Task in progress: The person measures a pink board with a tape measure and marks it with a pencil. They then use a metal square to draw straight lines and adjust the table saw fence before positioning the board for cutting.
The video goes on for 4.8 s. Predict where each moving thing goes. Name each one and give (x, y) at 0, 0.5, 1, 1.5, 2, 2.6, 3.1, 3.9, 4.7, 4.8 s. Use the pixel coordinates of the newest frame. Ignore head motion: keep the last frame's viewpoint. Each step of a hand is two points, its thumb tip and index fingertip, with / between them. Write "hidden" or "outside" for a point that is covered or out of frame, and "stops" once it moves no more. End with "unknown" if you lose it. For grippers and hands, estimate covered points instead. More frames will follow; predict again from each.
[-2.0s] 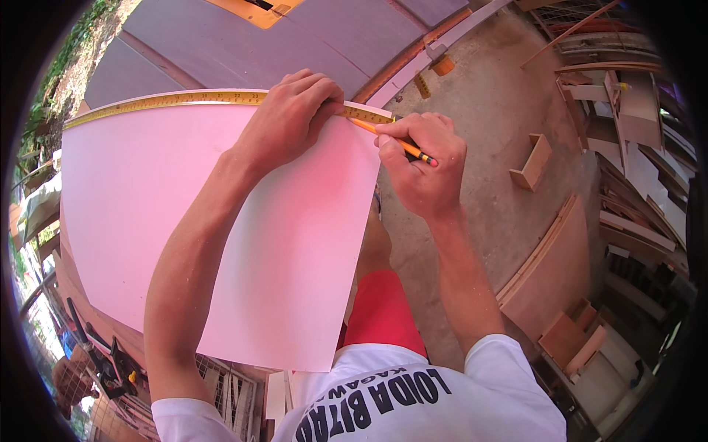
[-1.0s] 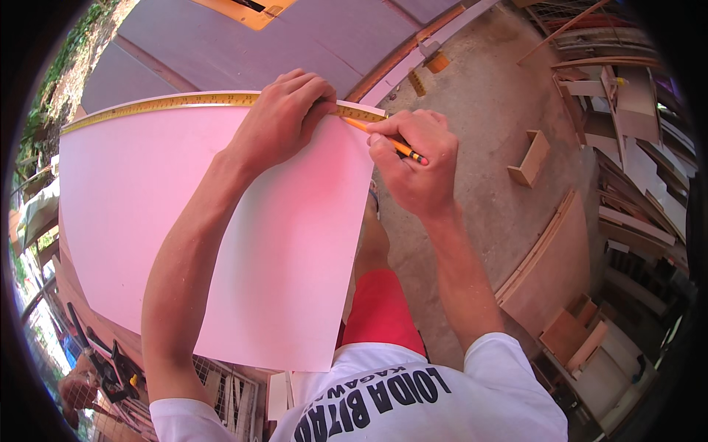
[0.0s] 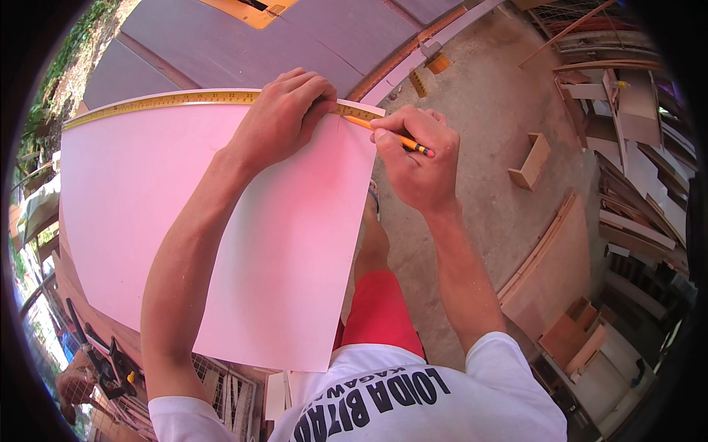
yellow and black tape measure: (221, 97) (402, 145) (403, 181) (279, 201) (396, 230) (330, 278) (449, 343) (191, 319) (189, 259) (178, 279)
orange pencil: (391, 135) (470, 149) (410, 144) hidden hidden hidden outside (475, 26) hidden hidden
left hand: (325, 103)/(325, 99) (325, 102)/(323, 99) (298, 154)/(294, 151) (169, 250)/(170, 246) (281, 165)/(288, 159) (296, 265)/(327, 254) (394, 301)/(364, 290) (224, 325)/(203, 287) (209, 268)/(205, 239) (199, 293)/(196, 262)
right hand: (383, 131)/(382, 132) (464, 131)/(455, 124) (382, 192)/(387, 158) (279, 196)/(289, 197) (378, 222)/(382, 226) (324, 274)/(326, 224) outside (451, 22)/(455, 27) (419, 70)/(405, 81) (430, 46)/(414, 51)

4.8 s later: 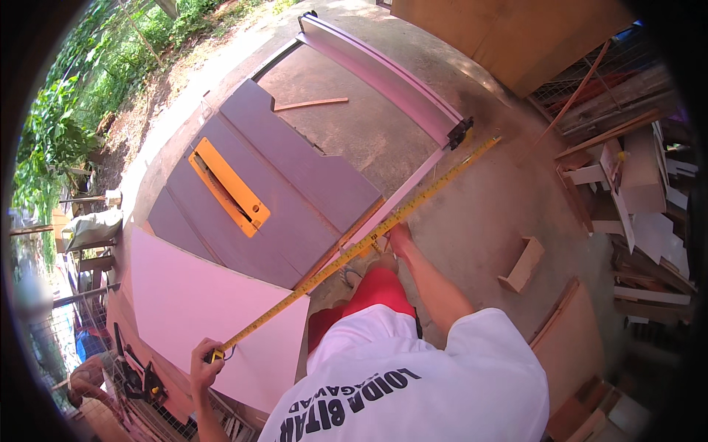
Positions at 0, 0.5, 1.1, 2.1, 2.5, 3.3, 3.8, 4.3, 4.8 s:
yellow and black tape measure: (214, 355) (216, 375) (214, 348) (235, 369) (241, 375) (220, 335) (204, 301) (203, 274) (205, 255)
metal table saw fence: (387, 75) (387, 75) (387, 75) (383, 75) (381, 73) (388, 76) (387, 65) stops
left hand: (222, 363)/(222, 350) (225, 383)/(222, 368) (217, 357)/(220, 345) (236, 374)/(238, 360) (244, 380)/(245, 367) (224, 339)/(226, 328) (209, 303)/(213, 293) (209, 278)/(208, 269) (211, 258)/(210, 255)
right hand: (383, 209)/(375, 211) (343, 175)/(341, 170) (369, 267)/(364, 257) (401, 122)/(402, 122) (407, 123)/(407, 123) (354, 253)/(363, 242) (374, 237)/(366, 248) (373, 240)/(374, 242) (375, 238)/(371, 242)

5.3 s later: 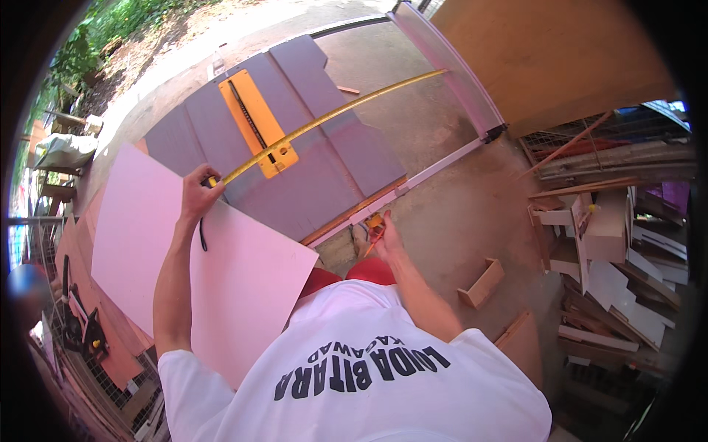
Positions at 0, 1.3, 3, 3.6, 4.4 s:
yellow and black tape measure: (210, 182) (236, 165) (235, 314) (333, 309) (336, 385)
orange pencil: (374, 243) hidden (417, 233) hidden hidden
left hand: (221, 182)/(218, 178) (244, 166)/(239, 163) (221, 298)/(228, 293) (276, 297)/(291, 292) (234, 378)/(250, 373)
right hand: (386, 212)/(373, 221) (390, 211)/(375, 218) (398, 230)/(403, 226) (322, 298)/(324, 301) (334, 368)/(330, 363)

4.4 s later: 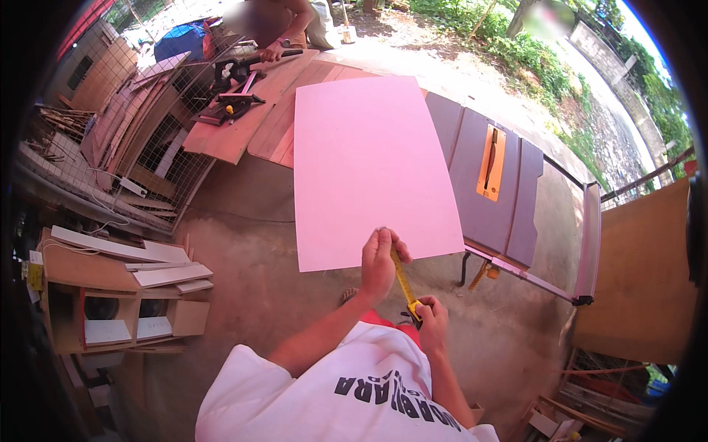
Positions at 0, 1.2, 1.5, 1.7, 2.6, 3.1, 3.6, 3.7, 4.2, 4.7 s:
yellow and black tape measure: (417, 313) (263, 329) (180, 345) (127, 350) hidden hidden hidden hidden hidden hidden
orange pencil: hidden hidden hidden hidden (208, 286) (402, 352) (406, 353) (414, 344) (434, 299) (401, 308)
left hand: (382, 229)/(395, 240) (249, 324)/(263, 318) (170, 344)/(175, 342) (125, 340)/(124, 345) (126, 306)/(125, 305) (259, 300)/(259, 288) (308, 274)/(300, 253) (299, 264)/(282, 243) (309, 283)/(304, 267) (282, 369)/(276, 364)
right hand: (420, 306)/(415, 303) (290, 320)/(291, 318) (248, 316)/(254, 319) (261, 290)/(265, 288) (220, 298)/(219, 293) (388, 354)/(386, 354) (400, 349)/(398, 351) (407, 341)/(406, 342) (422, 302)/(424, 304) (396, 321)/(399, 322)

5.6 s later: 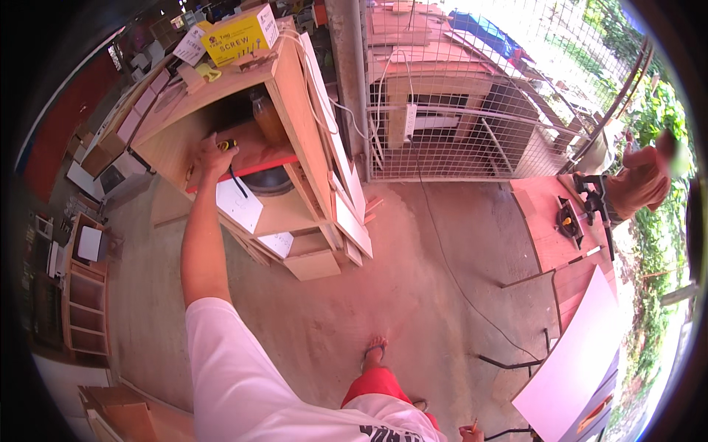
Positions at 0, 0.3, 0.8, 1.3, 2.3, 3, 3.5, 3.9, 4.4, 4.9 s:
yellow and black tape measure: (225, 147) (236, 161) (475, 423) outside outside outside (508, 425) (506, 407) (519, 387) (537, 426)
orange pencil: (475, 425) (455, 417) (482, 438) outside (496, 435) outside (522, 427) (519, 413) (557, 438) (550, 438)
left hand: (236, 147)/(215, 130) (258, 162)/(239, 153) (485, 408)/(481, 416) outside (490, 435)/(484, 435) (519, 400)/(515, 401) (516, 410)/(513, 410) (512, 393)/(507, 404) (530, 378)/(527, 383) (547, 418)/(542, 419)
right hand: (462, 430)/(463, 426) (452, 424)/(449, 414) (469, 431)/(494, 417) outside outside/(486, 440) outside (515, 422)/(512, 425) (510, 412)/(516, 410) (552, 438)/(556, 439) (549, 435)/(550, 435)

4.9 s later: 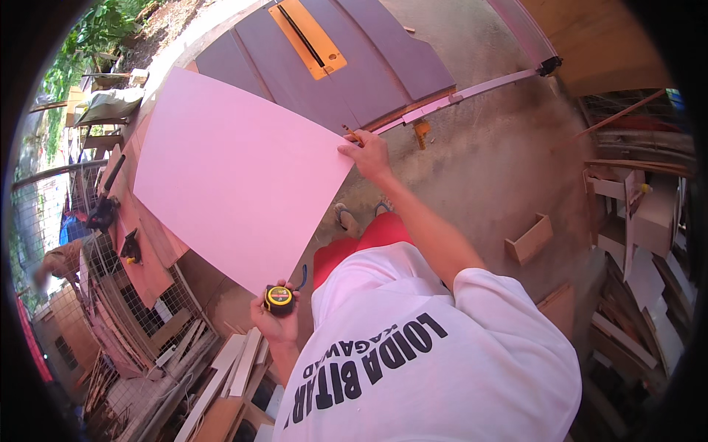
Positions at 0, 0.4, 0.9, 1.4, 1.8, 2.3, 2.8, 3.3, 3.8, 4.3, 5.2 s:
yellow and black tape measure: (279, 299) (360, 183) (362, 202) (374, 200) (343, 220) (384, 202) (398, 192) (318, 191) (173, 117) (157, 69) (165, 65)
orange pencil: (353, 136) (360, 165) (379, 176) (385, 127) (377, 144) (368, 130) (364, 136) (379, 168) (375, 161) (322, 139) (341, 130)
left hand: (262, 292)/(271, 283) (343, 190)/(346, 189) (370, 208)/(353, 191) (380, 195)/(377, 191) (350, 206)/(348, 212) (372, 191)/(383, 194) (378, 177)/(390, 179) (322, 187)/(312, 187) (184, 121)/(178, 115) (173, 71)/(160, 67) (165, 63)/(160, 63)
right hand: (342, 148)/(347, 138) (357, 191)/(358, 166) (376, 188)/(373, 186) (381, 150)/(388, 149) (377, 166)/(378, 163) (365, 154)/(360, 148) (362, 153)/(363, 151) (383, 175)/(385, 175) (365, 169)/(366, 174) (312, 142)/(318, 142) (329, 137)/(333, 138)

